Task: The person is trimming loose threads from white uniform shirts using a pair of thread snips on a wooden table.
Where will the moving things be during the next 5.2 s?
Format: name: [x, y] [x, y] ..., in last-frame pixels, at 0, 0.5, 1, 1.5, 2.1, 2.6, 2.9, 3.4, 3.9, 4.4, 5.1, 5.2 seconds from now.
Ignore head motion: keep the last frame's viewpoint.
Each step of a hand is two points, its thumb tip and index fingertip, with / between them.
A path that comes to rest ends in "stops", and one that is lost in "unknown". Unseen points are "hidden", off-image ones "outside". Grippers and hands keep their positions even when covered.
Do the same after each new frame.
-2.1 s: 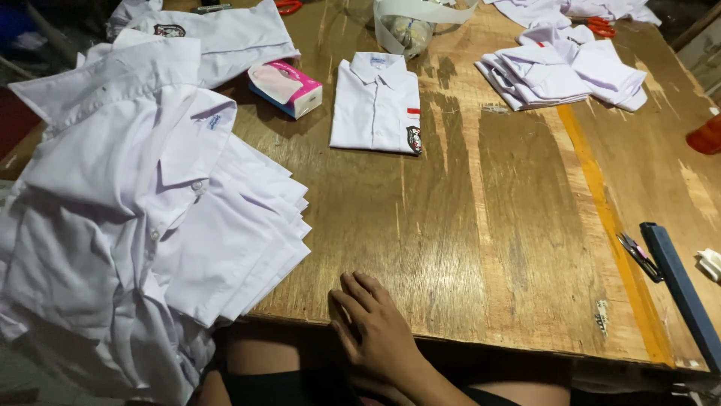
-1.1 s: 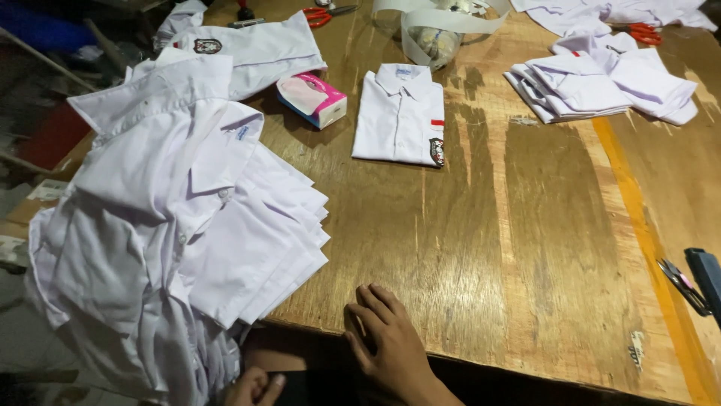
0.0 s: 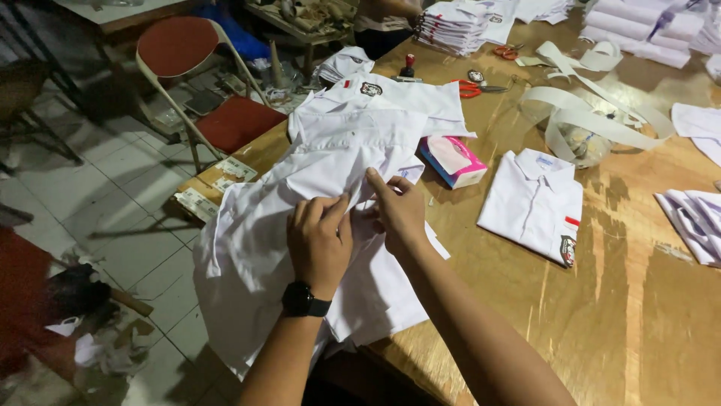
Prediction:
white uniform shirt: [310, 209] [316, 213] [336, 259] [407, 355] outside outside outside outside outside outside outside outside
left hand: [345, 211]/[348, 199] [376, 251]/[367, 248] [359, 248]/[357, 245] [414, 323]/[380, 358] outside/[540, 395] [619, 381]/outside [619, 398]/outside [618, 398]/[619, 380] outside [629, 377]/[576, 405] [537, 290]/[520, 315] [531, 288]/[518, 314]
right hand: [369, 171]/[377, 183] [376, 179]/[374, 181] [386, 252]/[349, 229] [476, 333]/[498, 291] outside outside outside outside outside/[666, 402] outside outside outside

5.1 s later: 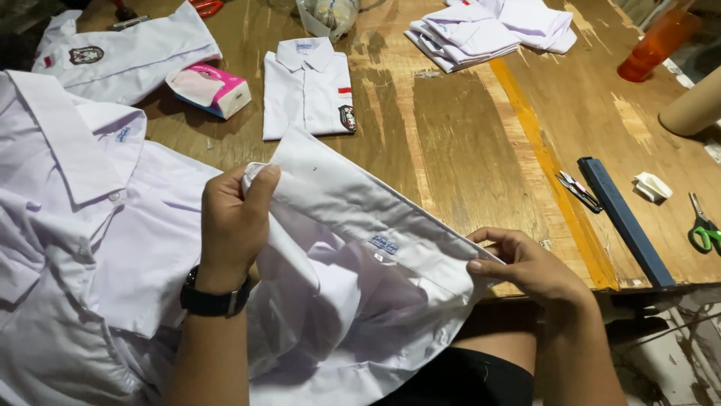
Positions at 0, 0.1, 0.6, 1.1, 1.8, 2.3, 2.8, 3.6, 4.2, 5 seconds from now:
white uniform shirt: [349, 293] [349, 288] [396, 267] [391, 262] [388, 265] [389, 258] [389, 266] [402, 278] [400, 264] [396, 259]
left hand: [269, 169]/[270, 201] [265, 171]/[269, 201] [305, 182]/[298, 207] [317, 178]/[324, 183] [343, 186]/[343, 195] [320, 177]/[322, 178] [312, 178]/[313, 175] [310, 208]/[308, 187] [322, 171]/[300, 182] [389, 231]/[388, 201]
right hand: [468, 268]/[458, 249] [475, 255]/[471, 229] [535, 166]/[542, 148] [486, 161]/[503, 140] [352, 193]/[350, 185] [434, 235]/[425, 254] [475, 206]/[487, 179] [523, 217]/[528, 203] [486, 167]/[494, 162] [379, 210]/[385, 186]

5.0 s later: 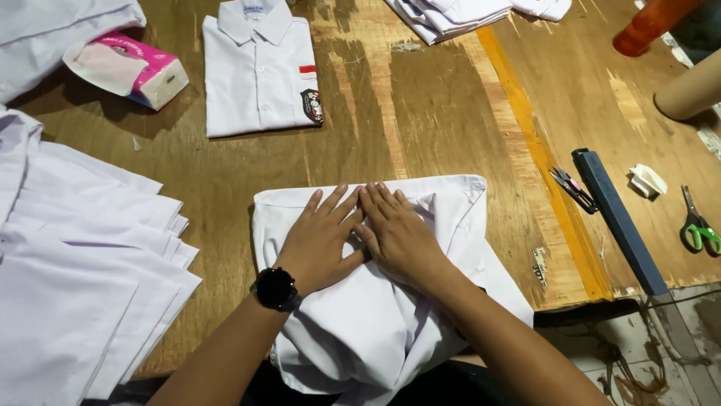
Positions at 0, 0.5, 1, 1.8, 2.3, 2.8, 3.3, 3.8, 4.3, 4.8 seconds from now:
white uniform shirt: [377, 282] [372, 286] [370, 289] [387, 255] [387, 256] [386, 254] [390, 253] [400, 261] [414, 249] [417, 245]
black and pink thread snips: [573, 189] [573, 189] [573, 189] [573, 189] [573, 189] [573, 189] [573, 189] [573, 189] [578, 183] [559, 188]
left hand: [368, 251]/[366, 211] [372, 243]/[361, 200] [288, 204]/[262, 183] [348, 177]/[325, 153] [351, 181]/[329, 158] [349, 178]/[330, 158] [353, 180]/[345, 169] [354, 193]/[349, 177] [348, 198]/[340, 195] [349, 200]/[342, 193]
right hand: [356, 227]/[361, 194] [392, 202]/[424, 183] [412, 194]/[436, 181] [340, 172]/[341, 161] [352, 164]/[350, 164] [360, 150]/[353, 160] [348, 163]/[346, 166] [428, 157]/[431, 149] [588, 205]/[590, 189] [570, 197]/[566, 198]

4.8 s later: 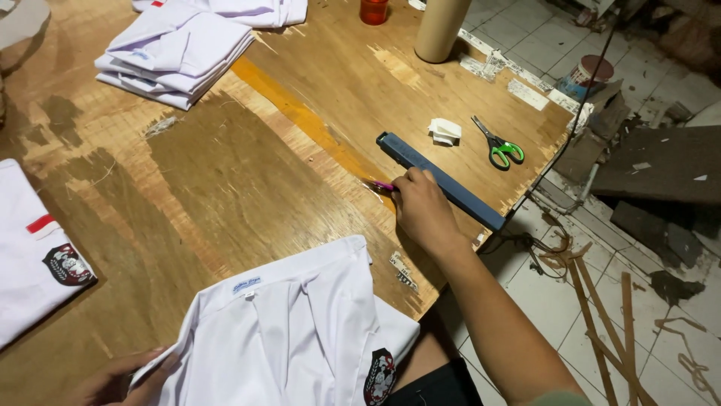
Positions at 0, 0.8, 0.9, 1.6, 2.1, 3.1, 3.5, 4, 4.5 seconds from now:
white uniform shirt: [287, 333] [239, 383] [225, 392] [193, 402] [187, 403] [185, 405] [188, 404] [188, 403] [219, 395]
black and pink thread snips: [383, 187] [130, 341] [135, 344] [150, 363] [154, 364] [153, 369] [153, 367] [164, 348] [216, 301]
left hand: [177, 351]/[163, 351] [134, 370]/[123, 361] [117, 372]/[114, 360] [117, 382]/[115, 371] [120, 387]/[117, 376] [124, 388]/[123, 377] [125, 387]/[124, 375] [128, 384]/[125, 374] [105, 378]/[112, 367]
right hand: [394, 192]/[394, 192] [123, 363]/[135, 342] [129, 367]/[121, 341] [164, 372]/[139, 346] [167, 374]/[140, 347] [165, 377]/[139, 349] [166, 375]/[137, 349] [169, 361]/[150, 336] [189, 343]/[179, 332]

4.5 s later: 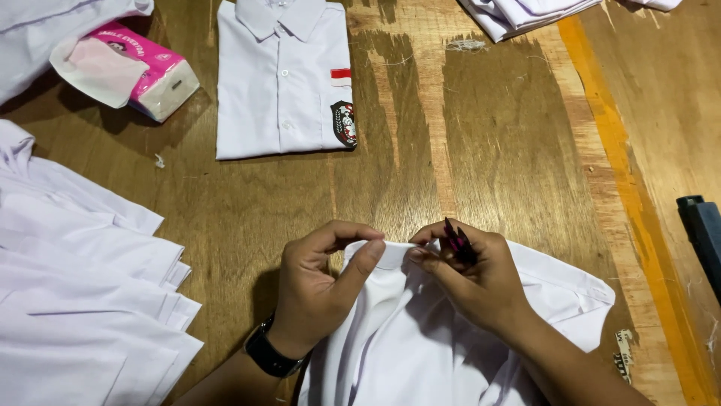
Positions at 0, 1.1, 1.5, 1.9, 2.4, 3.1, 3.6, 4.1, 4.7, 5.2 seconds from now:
black and pink thread snips: [458, 242] [448, 275] [439, 278] [462, 258] [438, 284] [439, 231] [425, 255] [421, 259] stops
left hand: [379, 247]/[379, 240] [376, 255]/[388, 208] [375, 250]/[391, 221] [393, 278]/[390, 237] [389, 264]/[389, 234] [385, 256]/[381, 257] [391, 273]/[395, 264] [391, 276]/[395, 261] stops
right hand: [416, 260]/[413, 243] [386, 282]/[401, 255] [403, 263]/[404, 259] [410, 263]/[409, 224] [404, 266]/[400, 255] [436, 242]/[424, 213] [426, 266]/[415, 235] [422, 271]/[411, 240] stops

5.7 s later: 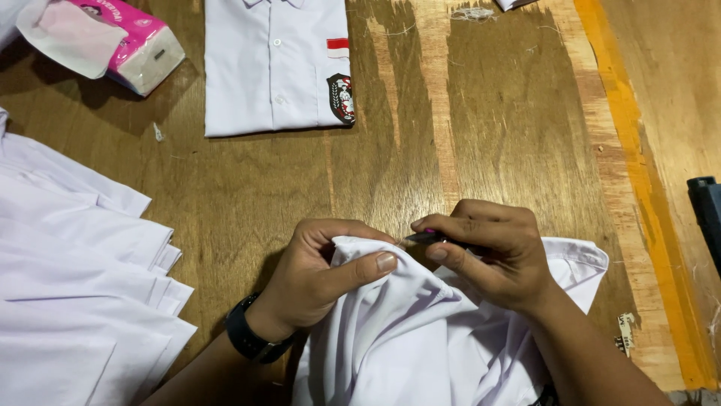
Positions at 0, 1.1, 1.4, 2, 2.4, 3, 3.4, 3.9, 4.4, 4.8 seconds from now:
white uniform shirt: [431, 325] [435, 320] [438, 332] [416, 321] [393, 302] [394, 311] [389, 311] [387, 315] [398, 311] [396, 309]
black and pink thread snips: [430, 237] [464, 226] [453, 251] [536, 209] [555, 220] [668, 247] [595, 212] [529, 181] [485, 248] [471, 270]
left hand: [394, 263]/[398, 249] [335, 197]/[339, 244] [406, 250]/[403, 235] [317, 190]/[312, 178] [263, 173]/[259, 169] [375, 187]/[377, 199] [373, 191]/[378, 203] [377, 190]/[364, 217] [401, 229]/[386, 197] [404, 223]/[399, 188]
right hand: [432, 248]/[422, 220] [414, 228]/[421, 231] [401, 239]/[401, 226] [495, 242]/[501, 235] [522, 254]/[506, 237] [566, 236]/[554, 216] [506, 219]/[503, 185] [454, 198]/[457, 147] [421, 236]/[426, 219] [422, 234]/[423, 227]

